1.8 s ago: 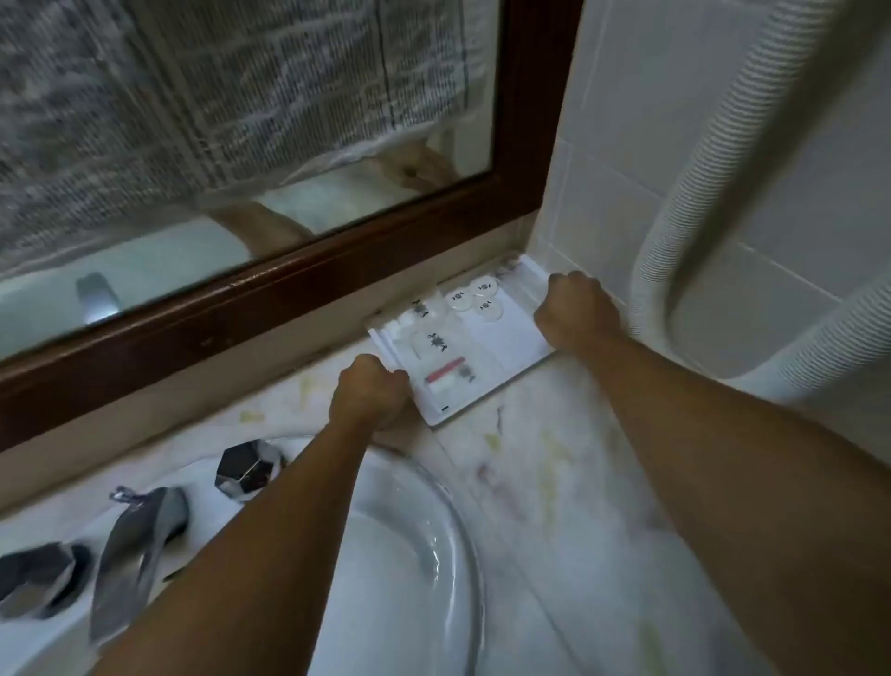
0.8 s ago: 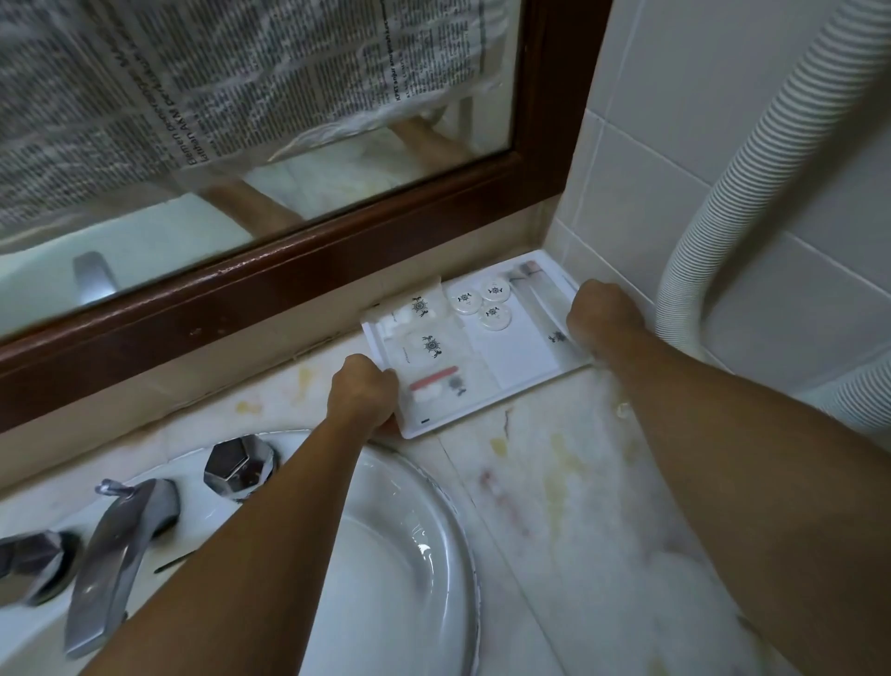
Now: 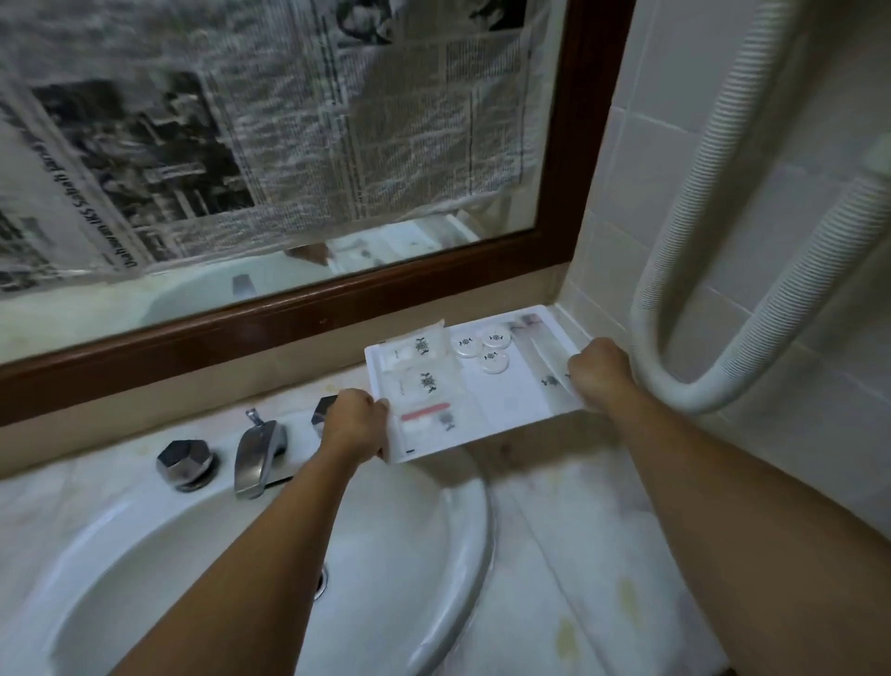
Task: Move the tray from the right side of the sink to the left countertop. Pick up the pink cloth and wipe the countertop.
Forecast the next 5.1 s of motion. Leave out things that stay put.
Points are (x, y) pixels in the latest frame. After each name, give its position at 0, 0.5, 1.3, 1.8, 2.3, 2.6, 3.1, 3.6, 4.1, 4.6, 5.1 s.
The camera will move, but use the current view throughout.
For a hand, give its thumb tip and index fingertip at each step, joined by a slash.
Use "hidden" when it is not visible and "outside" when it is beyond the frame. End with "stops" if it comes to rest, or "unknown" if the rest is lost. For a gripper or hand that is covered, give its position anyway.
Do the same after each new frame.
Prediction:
white tray of toiletries: (473, 382) (193, 585) outside outside outside outside outside outside outside stops
left hand: (377, 399)/(378, 420) outside outside outside outside outside outside outside outside outside outside
right hand: (583, 363)/(587, 361) (384, 521)/(377, 522) outside outside outside outside outside outside outside outside outside

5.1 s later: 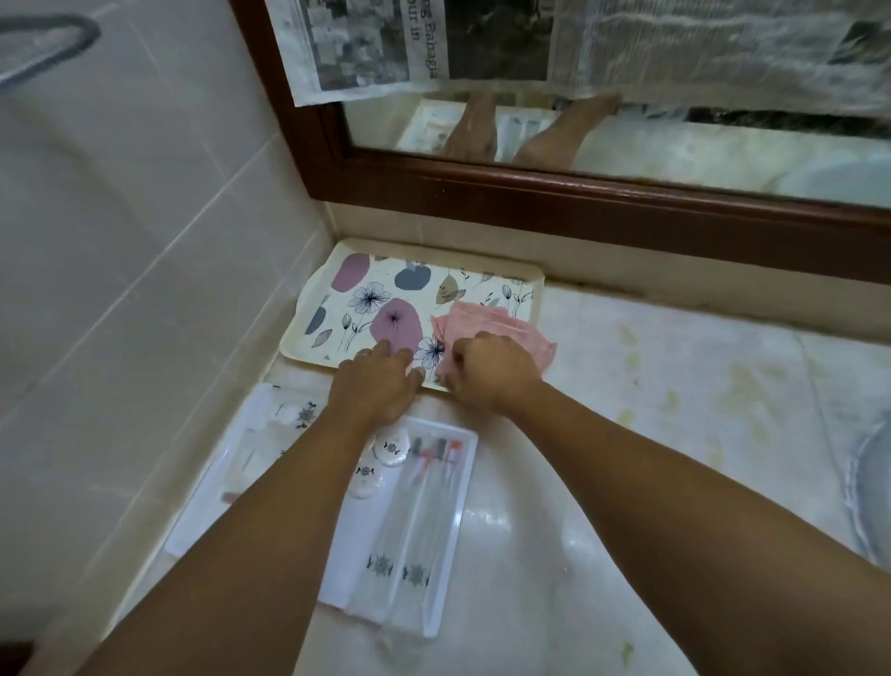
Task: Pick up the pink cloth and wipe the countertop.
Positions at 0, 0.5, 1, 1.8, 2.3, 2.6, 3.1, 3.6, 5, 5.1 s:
pink cloth: (493, 339) (492, 339) (504, 327) (653, 426) (707, 483) (731, 483) (783, 367) (707, 375) (580, 355) (653, 389)
left hand: (418, 367)/(406, 362) (418, 367)/(405, 360) (440, 323)/(425, 310) (681, 390)/(676, 378) (769, 472)/(673, 396) (724, 484)/(722, 477) (643, 370)/(616, 358) (579, 367)/(546, 328) stops
right hand: (443, 364)/(457, 361) (450, 364)/(459, 362) (535, 260)/(533, 270) (833, 361)/(781, 385) (823, 476)/(800, 438) (850, 490)/(833, 491) (874, 329)/(886, 347) (735, 408)/(724, 398) (582, 377)/(565, 349) (662, 409)/(639, 373)

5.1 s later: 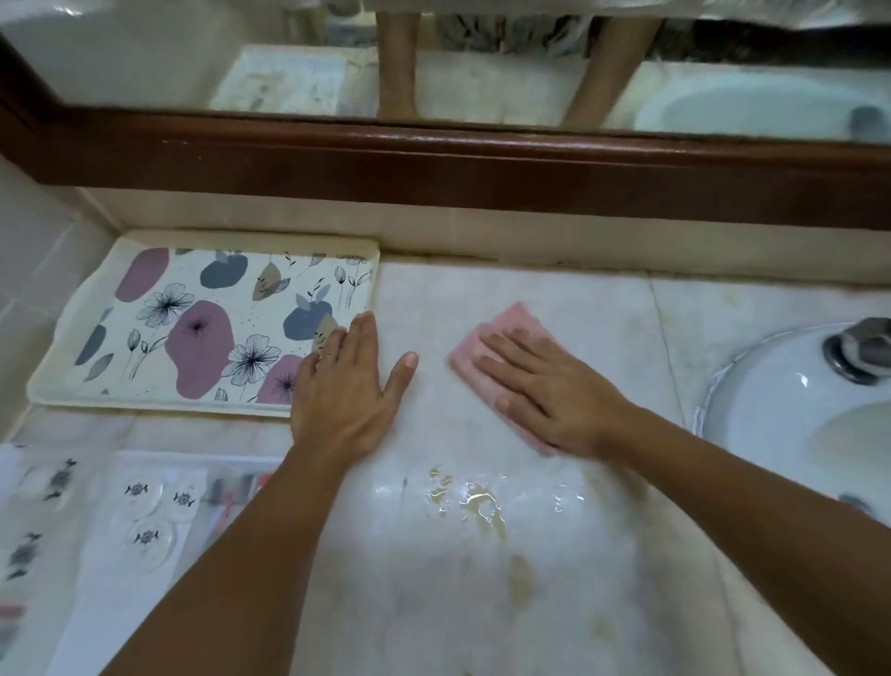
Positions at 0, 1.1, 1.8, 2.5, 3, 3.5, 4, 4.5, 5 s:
pink cloth: (510, 365) (536, 343) (512, 425) (441, 588) (575, 637) (554, 643) outside outside (647, 484)
left hand: (408, 355)/(366, 313) (439, 339)/(401, 308) (394, 377)/(366, 338) (371, 616)/(331, 530) (379, 634)/(343, 538) outside/(338, 597) outside/(339, 597) (467, 668)/(421, 579) (489, 648)/(440, 567)
right hand: (507, 392)/(485, 353) (502, 351)/(499, 311) (504, 451)/(475, 406) (469, 653)/(416, 602) outside/(537, 629) (511, 672)/(495, 586) outside outside (621, 499)/(604, 440)

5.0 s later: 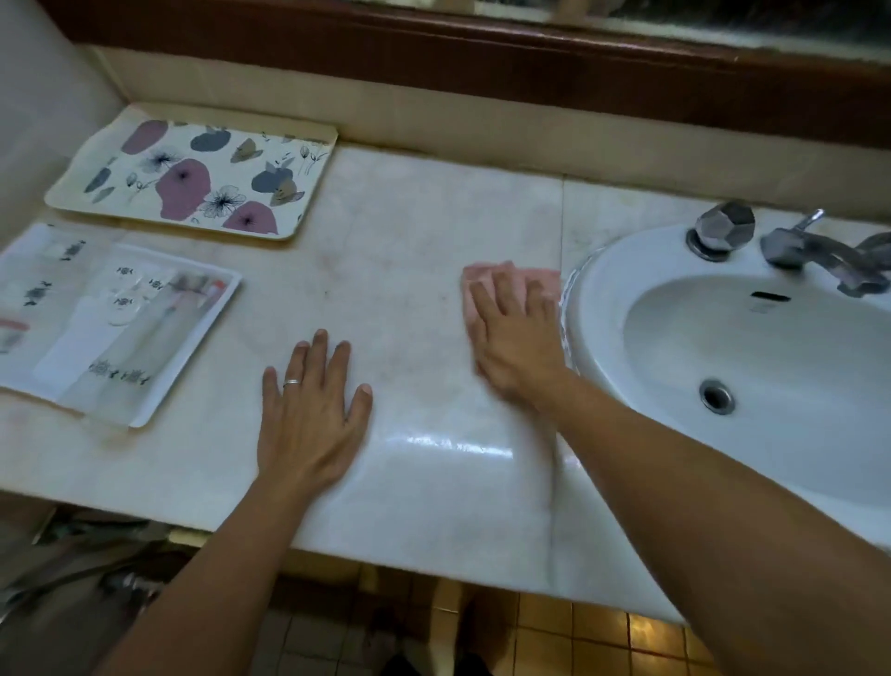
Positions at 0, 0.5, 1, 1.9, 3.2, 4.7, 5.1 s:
pink cloth: (512, 307) (461, 364) (506, 503) (704, 594) outside outside outside
left hand: (361, 386)/(339, 344) (361, 387)/(339, 348) (443, 490)/(421, 432) (593, 540)/(557, 471) outside outside outside
right hand: (485, 308)/(488, 278) (437, 396)/(427, 350) (490, 547)/(473, 486) (706, 652)/(674, 580) outside outside outside

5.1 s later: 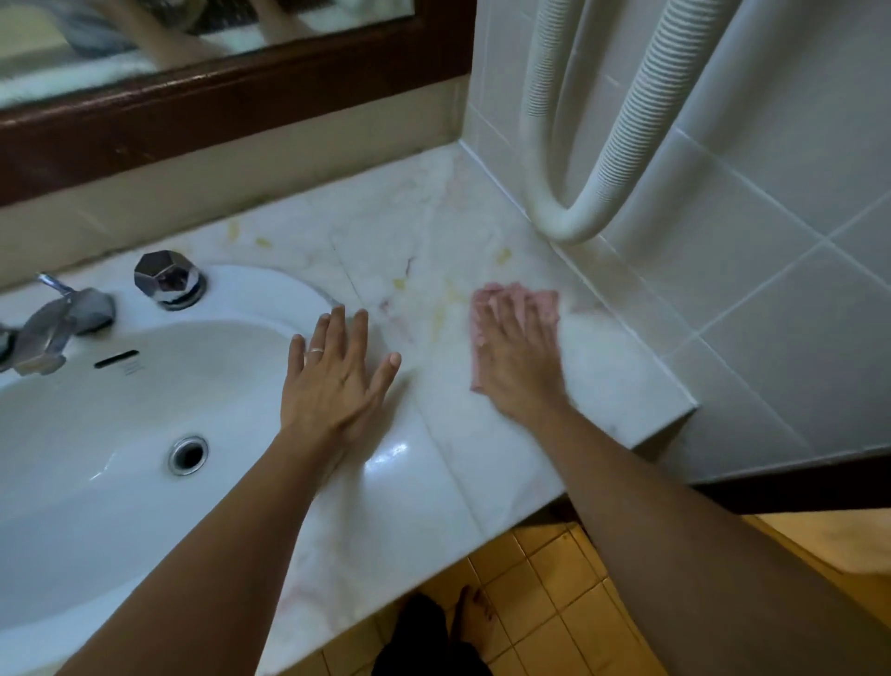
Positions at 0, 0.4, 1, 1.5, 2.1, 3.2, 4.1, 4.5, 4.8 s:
pink cloth: (515, 328) (519, 294) (400, 290) (407, 282) (453, 180) (248, 223) (133, 248) (53, 275) (26, 285)
left hand: (392, 355)/(355, 309) (378, 317)/(351, 276) (354, 275)/(331, 240) (326, 244)/(303, 218) (320, 240)/(285, 211) (213, 233)/(173, 210) (74, 266)/(47, 245) outside outside
right hand: (483, 341)/(485, 307) (492, 308)/(493, 275) (397, 313)/(384, 282) (407, 305)/(385, 278) (431, 187)/(443, 160) (261, 250)/(236, 240) (182, 264)/(150, 269) (115, 270)/(72, 276) (73, 273)/(34, 288)

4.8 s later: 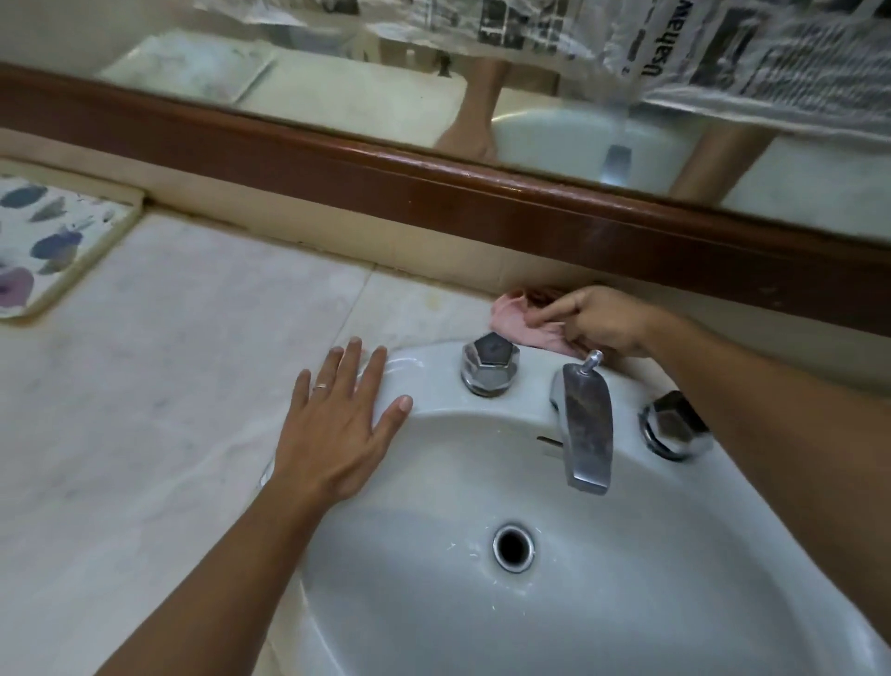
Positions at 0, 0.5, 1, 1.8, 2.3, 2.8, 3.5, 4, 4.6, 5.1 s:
pink cloth: (532, 321) (418, 307) (343, 318) (294, 338) (315, 324) (318, 299) (270, 335) (301, 288) (189, 282) (123, 342)
left hand: (401, 397)/(379, 343) (388, 402)/(362, 345) (370, 405)/(337, 349) (307, 417)/(281, 371) (212, 447)/(192, 405) (218, 451)/(190, 413) (87, 502)/(71, 460) (21, 403)/(24, 366) (24, 408)/(37, 370) outside
right hand: (576, 338)/(534, 326) (465, 321)/(407, 313) (376, 338)/(341, 340) (359, 346)/(311, 334) (361, 334)/(323, 325) (307, 315)/(298, 309) (281, 376)/(264, 354) (261, 291)/(281, 283) (163, 317)/(174, 282) (96, 380)/(128, 332)

